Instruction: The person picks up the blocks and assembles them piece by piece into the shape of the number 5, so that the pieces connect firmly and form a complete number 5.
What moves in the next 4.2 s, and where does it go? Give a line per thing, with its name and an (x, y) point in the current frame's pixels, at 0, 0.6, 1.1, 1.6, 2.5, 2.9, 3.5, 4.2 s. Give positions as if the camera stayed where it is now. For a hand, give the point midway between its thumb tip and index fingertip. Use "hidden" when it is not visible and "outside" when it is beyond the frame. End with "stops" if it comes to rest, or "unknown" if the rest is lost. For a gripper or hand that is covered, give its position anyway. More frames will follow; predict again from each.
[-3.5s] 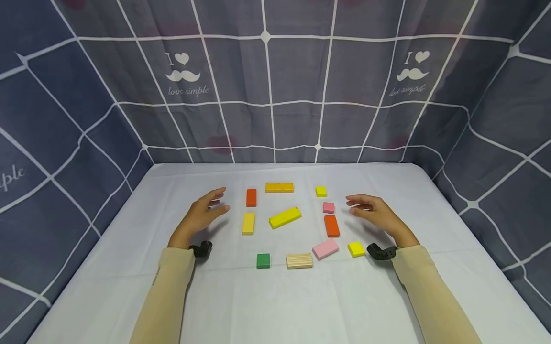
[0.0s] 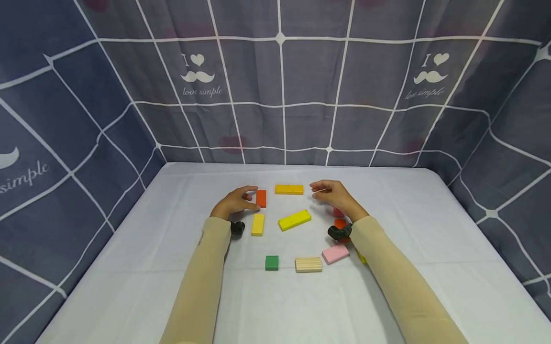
red rectangular block: (261, 199) (261, 199) (261, 199) (261, 199) (262, 199) (266, 200) (273, 200) (278, 200)
left hand: (257, 199) (256, 200) (256, 200) (256, 200) (257, 200) (261, 202) (269, 202) (272, 202)

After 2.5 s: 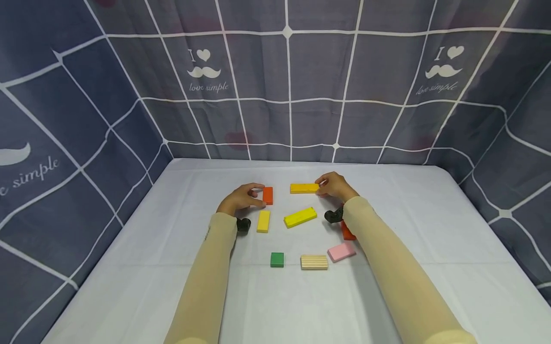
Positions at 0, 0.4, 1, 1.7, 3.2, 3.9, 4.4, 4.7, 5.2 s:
red rectangular block: (268, 196) (272, 196) (279, 197) (283, 197) stops
small yellow square block: (338, 192) (338, 192) (338, 192) (338, 192) (338, 192) (339, 192) (332, 191) (329, 192) (324, 192)
left hand: (262, 197) (267, 198) (274, 199) stops
right hand: (315, 189) (315, 190) (315, 192) (314, 192) (340, 182) (342, 191) (335, 191) (331, 192) (326, 193)

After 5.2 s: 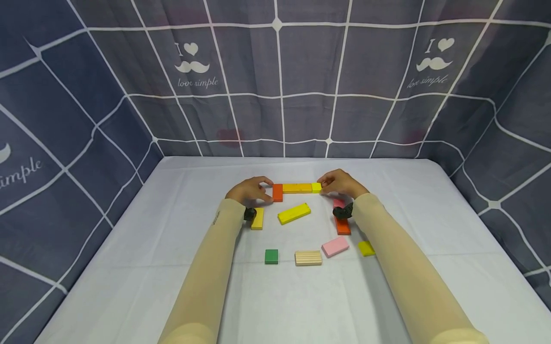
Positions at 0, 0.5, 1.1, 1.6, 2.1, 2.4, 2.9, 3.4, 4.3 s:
pale yellow rectangular block: (258, 219) (258, 219) (258, 219) (258, 219) (258, 219) (258, 219) (257, 218) (259, 217) (268, 213)
long bright yellow block: (294, 213) (294, 213) (294, 213) (294, 213) (294, 213) (294, 213) (294, 214) (297, 212) (305, 209)
left hand: (271, 195) (270, 195) (265, 186) (256, 190) (253, 205) (253, 213) (250, 221) (252, 220) (260, 217)
right hand: (319, 188) (319, 187) (319, 184) (313, 194) (305, 202) (303, 205) (303, 210) (306, 211) (314, 208)

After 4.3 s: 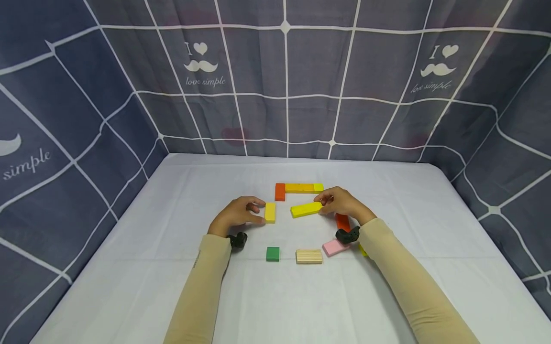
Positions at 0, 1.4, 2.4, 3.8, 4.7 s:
left hand: (262, 216) (272, 212) (272, 211) (272, 211) (266, 208)

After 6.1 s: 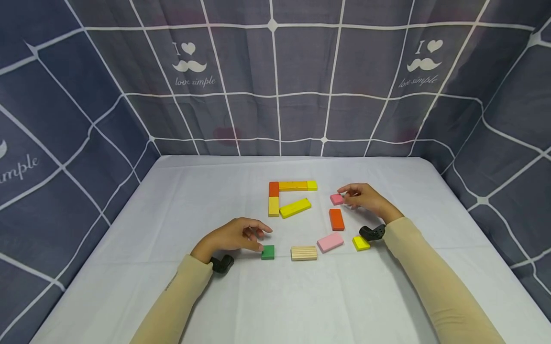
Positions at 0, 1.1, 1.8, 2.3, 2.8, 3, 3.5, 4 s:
small pink square block: (337, 199) (330, 201) (323, 202) (318, 204) stops
left hand: (264, 244) (260, 256) stops
right hand: (341, 197) (332, 202) (326, 203) (321, 204) (320, 205) (320, 205) (320, 204) (327, 200)

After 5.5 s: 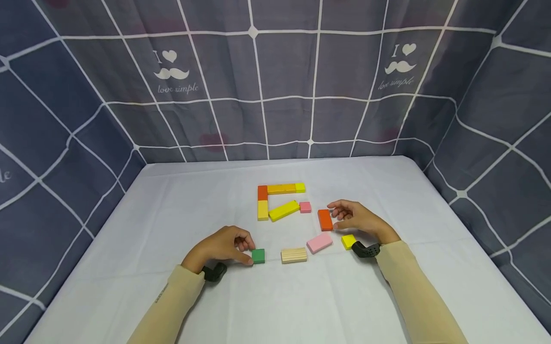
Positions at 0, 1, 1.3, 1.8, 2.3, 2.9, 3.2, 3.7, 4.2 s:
red rectangular block: (325, 220) (315, 222) (312, 223) stops
right hand: (330, 219) (320, 223) (316, 223) (313, 223) (311, 224) (312, 224) (312, 224) (315, 223) (324, 243)

